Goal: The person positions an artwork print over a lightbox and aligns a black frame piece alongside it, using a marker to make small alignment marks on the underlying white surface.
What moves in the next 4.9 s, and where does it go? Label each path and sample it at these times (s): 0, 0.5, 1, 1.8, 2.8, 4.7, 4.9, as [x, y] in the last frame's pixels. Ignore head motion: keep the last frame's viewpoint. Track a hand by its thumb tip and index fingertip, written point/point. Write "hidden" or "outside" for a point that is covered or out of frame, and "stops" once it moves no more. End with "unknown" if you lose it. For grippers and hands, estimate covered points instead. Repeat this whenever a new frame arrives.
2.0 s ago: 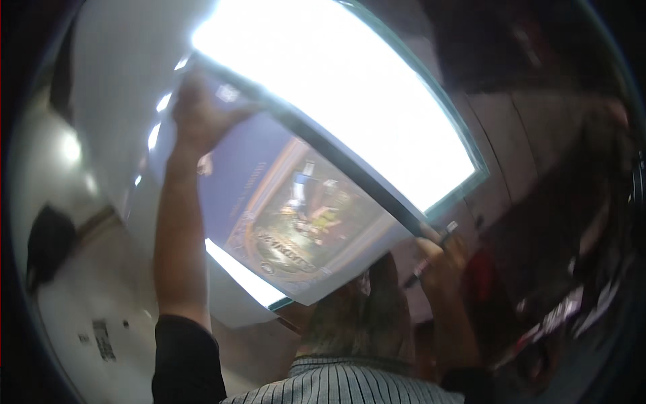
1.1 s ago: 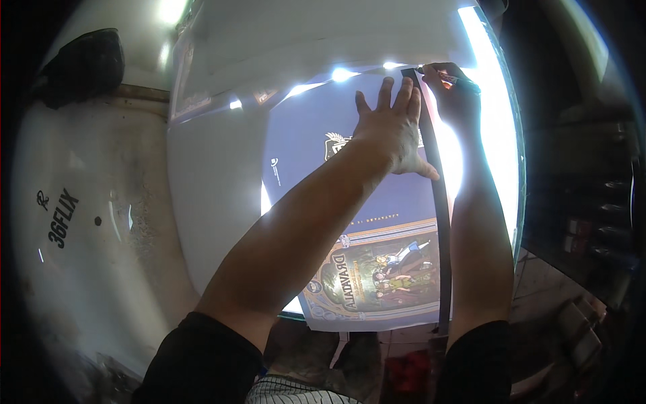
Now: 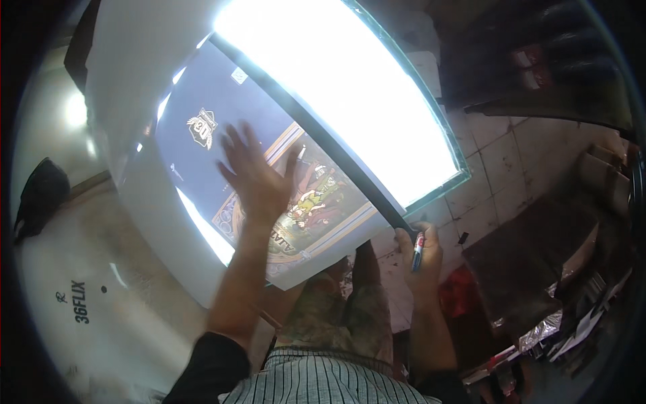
blue illustrated artwork print: [257, 167] [309, 123] [297, 131] [298, 130] hidden [304, 127] [291, 128]
long black straightedge strip: [318, 134] [397, 141] [324, 160] [317, 159] [317, 158] [317, 155] [301, 150]
marker pen: [418, 250] [472, 284] [440, 282] [420, 286] [396, 272] [402, 272] [437, 210]
left hand: [293, 143]/[241, 117] [326, 199]/[344, 145] [272, 112]/[240, 80] [272, 109]/[238, 77] unknown
right hand: [404, 228]/[411, 222] [454, 274]/[456, 263] [420, 274]/[420, 265] [403, 277]/[403, 268] [385, 263]/[388, 241] [394, 259]/[400, 239] [415, 202]/[426, 187]

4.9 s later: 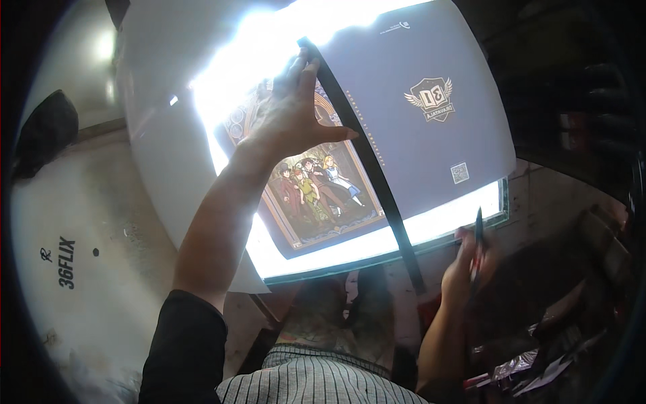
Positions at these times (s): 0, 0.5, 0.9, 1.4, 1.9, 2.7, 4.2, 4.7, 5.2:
long black straightedge strip: [367, 157] [381, 153] [378, 159] [379, 161] [378, 159] [379, 156] [371, 161] stops
marker pen: [477, 247] [376, 39] [449, 258] [418, 282] stops
left hand: [351, 135]/[312, 55] [371, 135]/[332, 55] [364, 135]/[323, 55] [361, 139]/[327, 58] stops
right hand: [462, 235]/[473, 224] [341, 39]/[348, 33] [432, 250]/[432, 246] [405, 270]/[419, 259] [409, 269]/[419, 257] [411, 265]/[420, 257] [409, 269]/[420, 251] stops

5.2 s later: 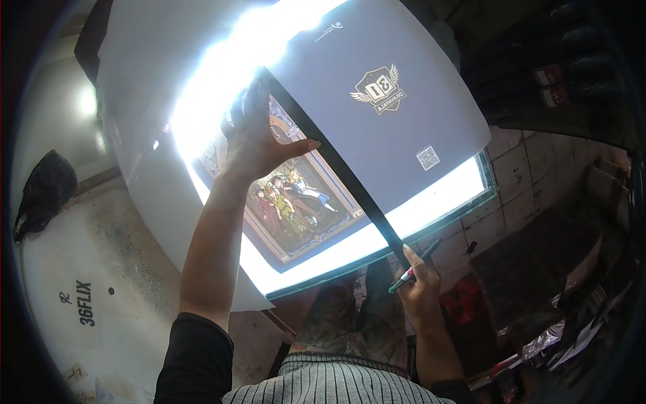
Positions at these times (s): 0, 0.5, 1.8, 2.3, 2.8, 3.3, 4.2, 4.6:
blue illustrated artwork print: hidden [326, 143] [320, 146] [323, 140] [176, 30] [176, 30] hidden hidden
blue illustrated artwork print: hidden hidden hidden hidden [175, 223] [179, 229] [269, 164] [272, 160]
long black straightedge strip: [338, 164] [339, 165] [342, 163] [332, 153] [415, 172] [404, 169] [371, 143] [350, 122]
marker pen: [412, 271] [412, 271] [412, 221] [409, 269] [459, 303] hidden hidden [426, 235]
right hand: [400, 265]/[407, 246] [400, 264]/[405, 244] [397, 212]/[399, 207] [393, 254]/[406, 248] [448, 288]/[455, 283] [440, 293]/[446, 288] [407, 267]/[420, 251] [402, 242]/[410, 228]

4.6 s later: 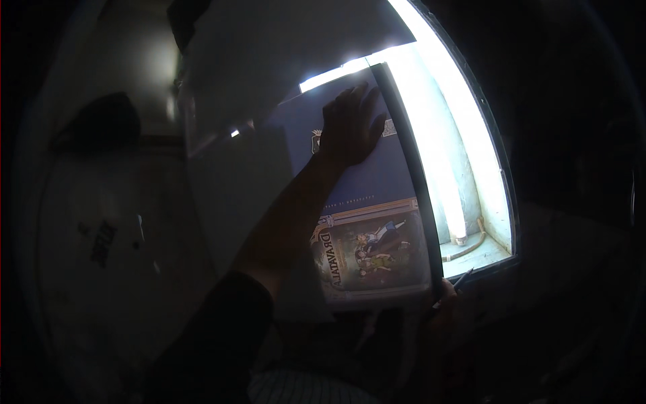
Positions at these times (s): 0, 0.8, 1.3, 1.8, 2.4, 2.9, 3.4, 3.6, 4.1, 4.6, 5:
blue illustrated artwork print: [348, 192] [342, 191] [341, 191] [341, 189] [356, 198] [361, 207] stops
long black straightedge strip: [419, 177] [410, 175] [410, 176] [410, 176] [415, 190] [407, 194] stops
marker pen: [454, 288] [437, 300] [435, 300] [443, 301] [453, 303] [443, 309] stops
left hand: [381, 116]/[374, 86] [379, 114]/[368, 81] [380, 115]/[368, 81] [380, 115]/[367, 78] [390, 126]/[373, 76] [370, 111]/[355, 69] [370, 122]/[354, 67] [370, 123]/[354, 68] [370, 123]/[353, 68] [368, 121]/[353, 67] [368, 118]/[355, 68]
right hand: [433, 289]/[442, 279] [430, 297]/[441, 281] [430, 296]/[439, 280] [431, 301]/[435, 287] [435, 302]/[445, 290] [429, 307]/[435, 296] [423, 305]/[433, 293] stops

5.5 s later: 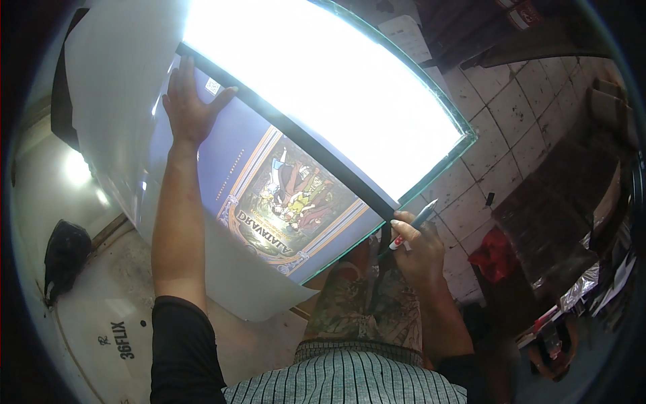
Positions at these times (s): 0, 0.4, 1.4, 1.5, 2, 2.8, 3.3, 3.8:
long black straightedge strip: [293, 131] [292, 132] [288, 119] [287, 118] [298, 119] [292, 136] [286, 137] [286, 112]
marker pen: [412, 225] [411, 220] [423, 216] [426, 216] [429, 217] [414, 216] [411, 210] [278, 34]
left hand: [230, 85]/[190, 54] [230, 86]/[189, 55] [246, 94]/[192, 60] [247, 93]/[193, 60] [255, 94]/[200, 57] [234, 90]/[187, 54] [231, 104]/[177, 67] [260, 105]/[197, 62]
right hand: [395, 233]/[394, 218] [391, 226]/[393, 213] [395, 211]/[416, 199] [397, 211]/[418, 198] [400, 212]/[422, 199] [387, 211]/[407, 201] [384, 209]/[406, 194] [245, 39]/[257, 28]

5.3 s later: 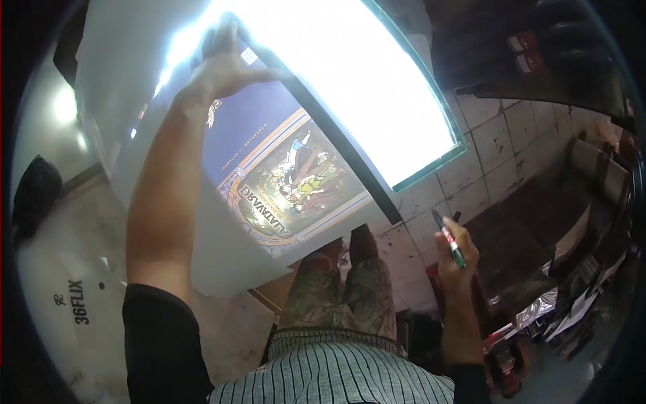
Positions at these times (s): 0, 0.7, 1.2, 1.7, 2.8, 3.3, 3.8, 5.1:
blue illustrated artwork print: [247, 146] [290, 84] [293, 101] stops
long black straightedge strip: [321, 119] [441, 101] [359, 115] [313, 132] [303, 134] [303, 134] [307, 134] [310, 133]
marker pen: [450, 240] [469, 245] [426, 257] [394, 256] [379, 261] [381, 261] [383, 260] [388, 257]
left hand: [278, 79]/[229, 20] [340, 125]/[356, 71] [264, 73]/[240, 46] [269, 71]/[246, 39] stops
right hand: [431, 231]/[439, 223] [454, 232]/[452, 226] [411, 246]/[412, 238] [379, 249]/[378, 243] [363, 254]/[365, 244] [364, 252]/[365, 242] [367, 252]/[369, 243] [373, 248]/[372, 241]

